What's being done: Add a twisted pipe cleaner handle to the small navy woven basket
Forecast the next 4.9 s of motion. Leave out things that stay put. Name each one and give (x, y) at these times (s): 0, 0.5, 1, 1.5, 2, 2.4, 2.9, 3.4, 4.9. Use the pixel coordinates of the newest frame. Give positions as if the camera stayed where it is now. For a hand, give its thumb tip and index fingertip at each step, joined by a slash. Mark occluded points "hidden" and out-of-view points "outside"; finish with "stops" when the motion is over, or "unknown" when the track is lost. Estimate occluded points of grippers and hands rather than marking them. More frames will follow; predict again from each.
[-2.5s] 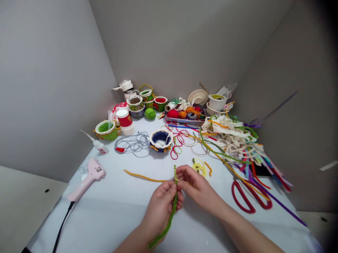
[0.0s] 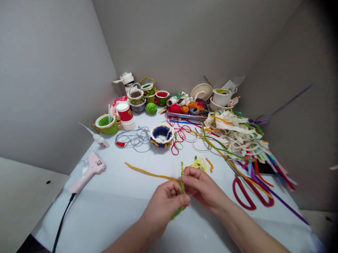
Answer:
green pipe cleaner: (183, 194) (178, 205) (184, 204) (180, 202) (186, 203) (182, 204) (182, 206) (187, 198) (181, 206)
left hand: (193, 197)/(182, 198) (182, 185)/(183, 196) (184, 186)/(187, 190) (185, 189)/(183, 197) (184, 185)/(188, 194) (191, 193)/(182, 195) (185, 189)/(186, 196) (191, 193)/(189, 190) (181, 183)/(182, 194)
right hand: (181, 177)/(187, 182) (183, 179)/(182, 182) (184, 180)/(186, 183) (183, 182)/(183, 184) (184, 182)/(185, 185) (181, 185)/(184, 186) (182, 185)/(181, 185) (186, 183)/(190, 184) (185, 182)/(180, 184)

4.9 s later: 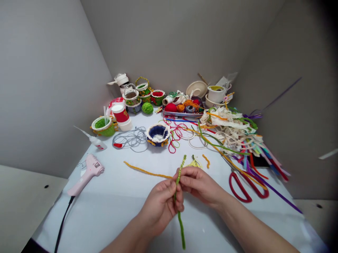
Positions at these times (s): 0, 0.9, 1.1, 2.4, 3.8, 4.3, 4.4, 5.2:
green pipe cleaner: (176, 202) (183, 188) (180, 188) (180, 193) (179, 195) (178, 192) (178, 191) (180, 197)
left hand: (177, 180)/(178, 190) (190, 198)/(185, 197) (184, 187)/(183, 189) (184, 185)/(179, 187) (176, 179)/(174, 184) (180, 181)/(173, 183) (179, 180)/(173, 184) (174, 177)/(175, 182)
right hand: (180, 178)/(176, 181) (181, 179)/(186, 181) (181, 175)/(187, 178) (177, 178)/(182, 182) (175, 185)/(180, 191) stops

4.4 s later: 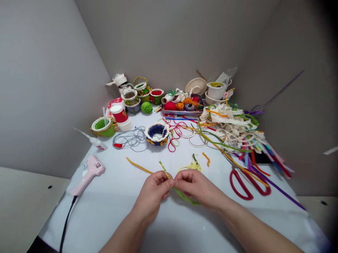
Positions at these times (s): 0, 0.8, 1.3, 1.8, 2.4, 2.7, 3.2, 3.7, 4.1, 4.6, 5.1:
green pipe cleaner: (176, 190) (179, 196) (177, 187) (157, 190) (166, 190) (172, 189) stops
pale yellow yarn: (193, 167) (194, 168) (196, 165) (200, 157) (211, 157) (216, 157) stops
left hand: (177, 179)/(172, 183) (172, 176)/(174, 180) (176, 178)/(171, 183) (150, 173)/(149, 178) (163, 179)/(164, 184) (172, 182)/(170, 188) (174, 184)/(172, 185) (176, 181)/(172, 183) (173, 179)/(171, 181) (172, 176)/(174, 178) (176, 181)/(172, 185)
right hand: (173, 182)/(177, 188) (173, 183)/(179, 188) (175, 179)/(176, 184) (195, 150)/(192, 149) (203, 164)/(194, 149) (170, 178)/(162, 171) (174, 186)/(175, 191) (174, 187)/(175, 190) (173, 184)/(174, 189) (174, 183)/(178, 189) (174, 184)/(177, 190)

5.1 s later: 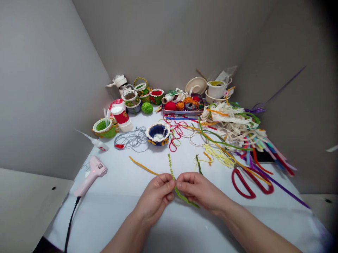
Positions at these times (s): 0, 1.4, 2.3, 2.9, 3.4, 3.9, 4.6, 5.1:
left hand: (177, 181)/(174, 184) (175, 180)/(175, 181) (175, 179)/(175, 180) (177, 179)/(178, 179) (175, 177)/(176, 181) (174, 176)/(178, 178) (176, 179)/(176, 181) (180, 182)/(179, 180)

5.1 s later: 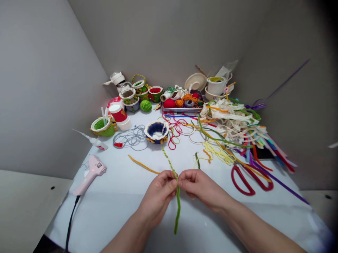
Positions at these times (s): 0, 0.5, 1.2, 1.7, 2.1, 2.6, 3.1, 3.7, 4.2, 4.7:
green pipe cleaner: (177, 184) (174, 182) (176, 181) (172, 181) (172, 181) (176, 178) (173, 179) (173, 178) (171, 178) (173, 180)
left hand: (179, 180)/(178, 179) (174, 176)/(176, 177) (176, 176)/(178, 176) (173, 176)/(172, 177) (174, 178)/(175, 183) (178, 181)/(178, 179) (177, 179)/(176, 182) (177, 181)/(177, 181) stops
right hand: (175, 184)/(179, 187) (175, 181)/(178, 187) (176, 183)/(178, 188) (174, 186)/(174, 187) (175, 189)/(176, 194) (178, 186)/(184, 192) (179, 183)/(180, 189) stops

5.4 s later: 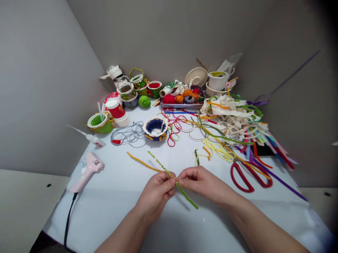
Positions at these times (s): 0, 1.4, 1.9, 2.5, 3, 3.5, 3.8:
green pipe cleaner: (171, 176) (169, 174) (169, 172) (167, 172) (168, 169) stops
left hand: (178, 178)/(176, 181) (176, 177)/(177, 180) (179, 179)/(178, 179) (174, 175)/(176, 180) (176, 176)/(177, 177) (175, 176)/(177, 180) (177, 176)/(178, 172)

